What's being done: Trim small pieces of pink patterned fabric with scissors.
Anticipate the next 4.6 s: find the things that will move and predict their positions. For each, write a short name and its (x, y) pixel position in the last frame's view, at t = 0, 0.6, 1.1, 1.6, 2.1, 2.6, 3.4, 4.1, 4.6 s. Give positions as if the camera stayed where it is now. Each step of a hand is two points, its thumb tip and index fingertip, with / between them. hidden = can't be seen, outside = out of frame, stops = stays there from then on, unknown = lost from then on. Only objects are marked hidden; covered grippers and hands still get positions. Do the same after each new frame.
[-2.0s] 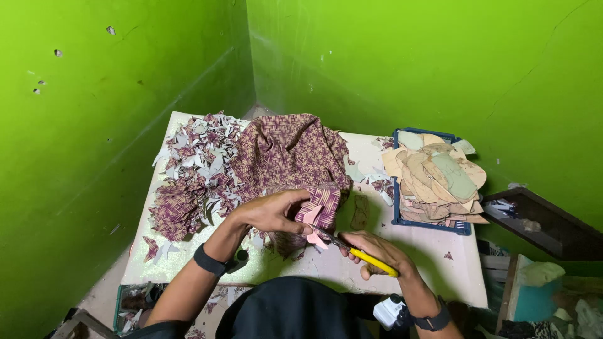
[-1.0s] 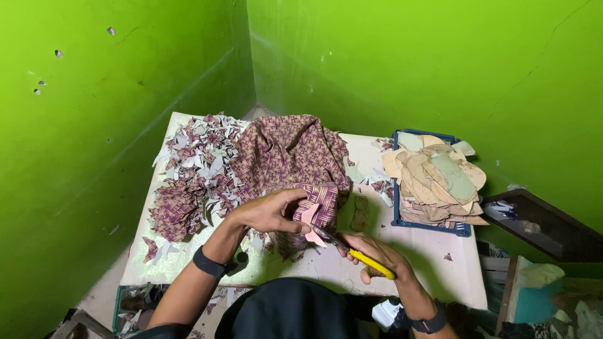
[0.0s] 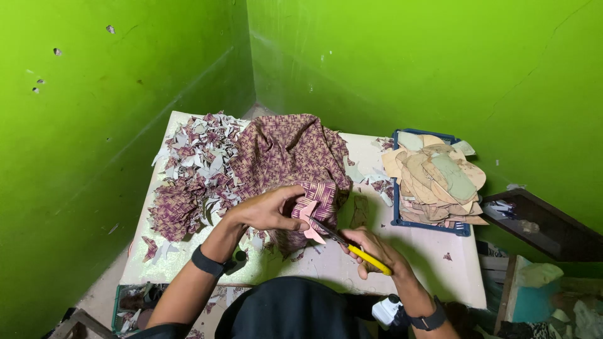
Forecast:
scissors with yellow and red handles: (343, 243) (344, 236) (339, 232) (337, 226) stops
pink template with small patterned fabric piece: (310, 221) (315, 213) (317, 207) (319, 202) (320, 202) (321, 202) (328, 206) stops
left hand: (306, 229)/(307, 210) (312, 224)/(314, 203) (318, 217)/(319, 192) (320, 213)/(315, 192) (323, 210)/(317, 190) (326, 210)/(320, 190) (332, 214)/(322, 199) stops
right hand: (340, 246)/(348, 250) (351, 268)/(349, 246) (358, 262)/(344, 246) (362, 254)/(334, 240) (361, 254)/(339, 242) (355, 250)/(340, 244) (360, 254)/(336, 241) (355, 250)/(337, 242) (361, 255)/(331, 234)

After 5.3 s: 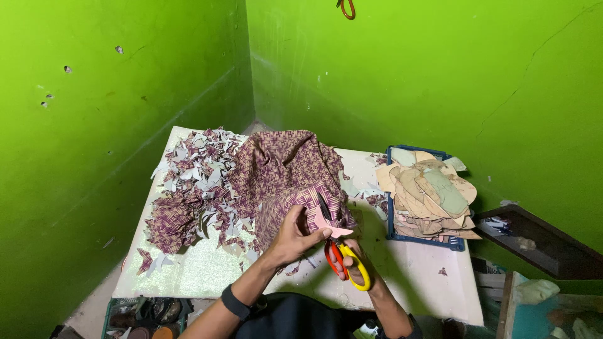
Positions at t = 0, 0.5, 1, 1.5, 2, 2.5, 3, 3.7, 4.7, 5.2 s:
scissors with yellow and red handles: (336, 239) (342, 245) (340, 252) (341, 252) (342, 253) (343, 254) (345, 261) (342, 263) (357, 223) (355, 212)
pink template with small patterned fabric piece: (324, 223) (311, 232) (307, 242) (303, 244) (302, 246) (302, 248) (298, 256) (300, 258) (298, 227) (286, 191)
left hand: (328, 233)/(319, 216) (312, 245)/(317, 220) (303, 255)/(314, 232) (297, 257)/(311, 234) (294, 258)/(309, 240) (295, 261)/(306, 243) (287, 267)/(311, 247) (291, 269)/(311, 254) (290, 237)/(313, 211) (291, 201)/(286, 164)
right hand: (352, 262)/(335, 259) (366, 274)/(339, 260) (367, 277)/(339, 266) (370, 275)/(342, 265) (374, 278)/(349, 270) (374, 279)/(349, 270) (380, 284)/(346, 269) (379, 285)/(339, 268) (361, 254)/(350, 246) (335, 228)/(343, 227)

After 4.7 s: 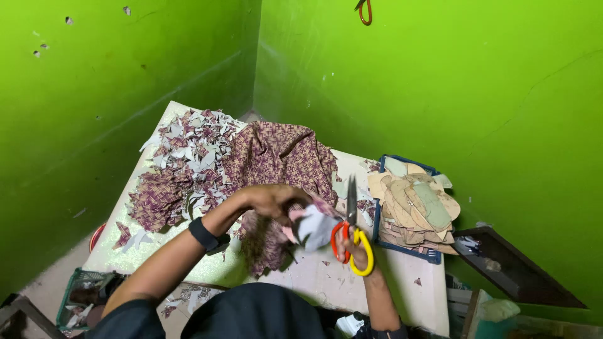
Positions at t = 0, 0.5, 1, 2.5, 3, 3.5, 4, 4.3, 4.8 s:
scissors with yellow and red handles: (351, 222) (352, 211) (383, 213) (472, 232) (475, 231) (482, 230) (475, 229) (455, 236) (462, 238)
pink template with small patterned fabric piece: (295, 218) (292, 180) (338, 202) (440, 232) (443, 228) (444, 221) (451, 207) (470, 195) (476, 196)
large pink patterned fabric: (280, 175) (287, 189) stops
left hand: (285, 227)/(312, 204) (294, 191)/(295, 153) (340, 211)/(337, 178) (440, 242)/(437, 237) (445, 236)/(438, 226) (449, 231)/(443, 221) (459, 218)/(453, 202) (477, 204)/(471, 194) (486, 205)/(480, 191)
right hand: (352, 252)/(341, 244) (331, 223)/(339, 224) (353, 214)/(359, 213) (448, 235)/(460, 236) (450, 232)/(465, 230) (456, 233)/(472, 231) (455, 231)/(461, 230) (453, 247)/(436, 226) (470, 255)/(436, 235)

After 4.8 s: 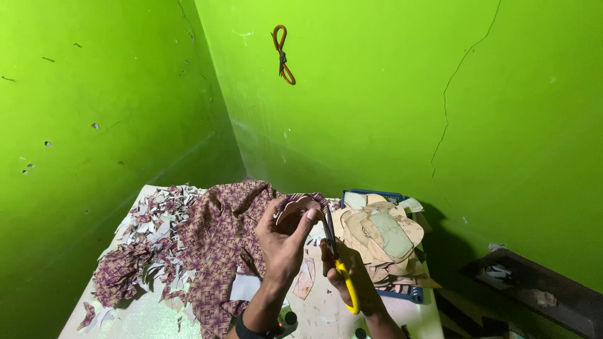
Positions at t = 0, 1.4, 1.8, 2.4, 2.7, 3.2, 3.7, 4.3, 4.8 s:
scissors with yellow and red handles: (335, 256) (336, 255) (336, 254) (334, 255) (335, 256) (338, 254) (338, 253) (341, 252) (361, 239)
pink template with small patterned fabric piece: (301, 206) (298, 207) (301, 210) (299, 208) (305, 210) (307, 213) (308, 215) (311, 217) (314, 235)
left hand: (313, 213)/(306, 200) (312, 215)/(304, 201) (315, 219)/(310, 206) (314, 216)/(308, 205) (319, 221)/(316, 211) (321, 223)/(319, 216) (322, 226)/(320, 220) (323, 231)/(323, 228) (318, 249)/(319, 240)
right hand: (328, 272)/(322, 258) (336, 279)/(328, 267) (330, 275)/(320, 251) (329, 275)/(328, 267) (330, 279)/(321, 259) (338, 281)/(323, 262) (336, 279)/(325, 259) (336, 277)/(329, 254) (331, 256)/(340, 239)

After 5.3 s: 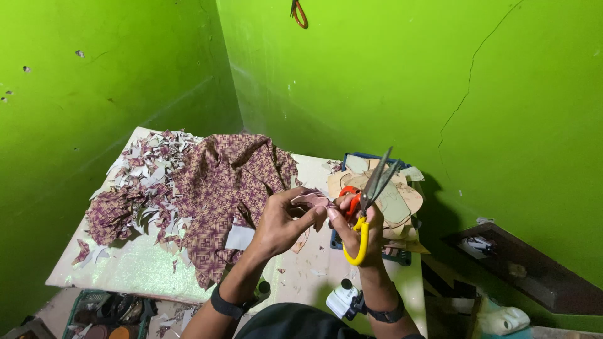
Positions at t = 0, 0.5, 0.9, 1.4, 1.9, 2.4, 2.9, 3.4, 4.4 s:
scissors with yellow and red handles: (364, 206) (341, 229) (343, 215) (357, 238) (350, 242) (347, 243) (350, 242) stops
pink template with small patterned fabric piece: (313, 202) (294, 182) (290, 177) (299, 179) (308, 184) (310, 185) (311, 187) (309, 185) (316, 188)
left hand: (321, 210)/(322, 205) (305, 186)/(307, 186) (303, 185)/(304, 181) (311, 188)/(309, 175) (319, 194)/(318, 181) (320, 196)/(317, 182) (321, 199)/(318, 186) (321, 197)/(316, 187) (327, 195)/(326, 188)
right hand: (333, 214)/(344, 208) (332, 237)/(334, 231) (342, 230)/(347, 210) (362, 261)/(338, 250) (346, 268)/(354, 254) (352, 267)/(335, 242) (352, 273)/(348, 242) (349, 256)/(362, 251) (347, 262)/(339, 230)

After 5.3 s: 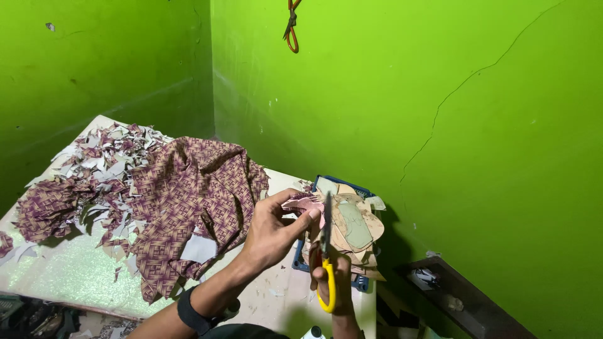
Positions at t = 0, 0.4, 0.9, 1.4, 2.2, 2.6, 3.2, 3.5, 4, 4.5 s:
scissors with yellow and red handles: (325, 254) (359, 239) (353, 241) (339, 256) (311, 274) (313, 274) (313, 272) (312, 271) (315, 266) (315, 264)
pink template with small patterned fabric piece: (304, 204) (299, 225) (304, 229) (297, 221) (295, 220) (298, 224) (298, 225) (297, 225) (299, 224) (301, 221)
left hand: (315, 213)/(315, 209) (305, 236)/(301, 232) (310, 242)/(308, 235) (301, 230)/(301, 225) (297, 231)/(294, 219) (302, 232)/(295, 223) (301, 234)/(296, 225) (300, 235)/(295, 226) (303, 235)/(296, 227) (303, 226)/(300, 228)
right hand: (318, 272)/(308, 258) (322, 249)/(334, 246) (318, 247)/(330, 245) (315, 263)/(324, 259) (304, 291)/(304, 279) (302, 295)/(299, 274) (314, 297)/(303, 277) (309, 295)/(310, 258) (317, 290)/(309, 257) (311, 286)/(310, 266)

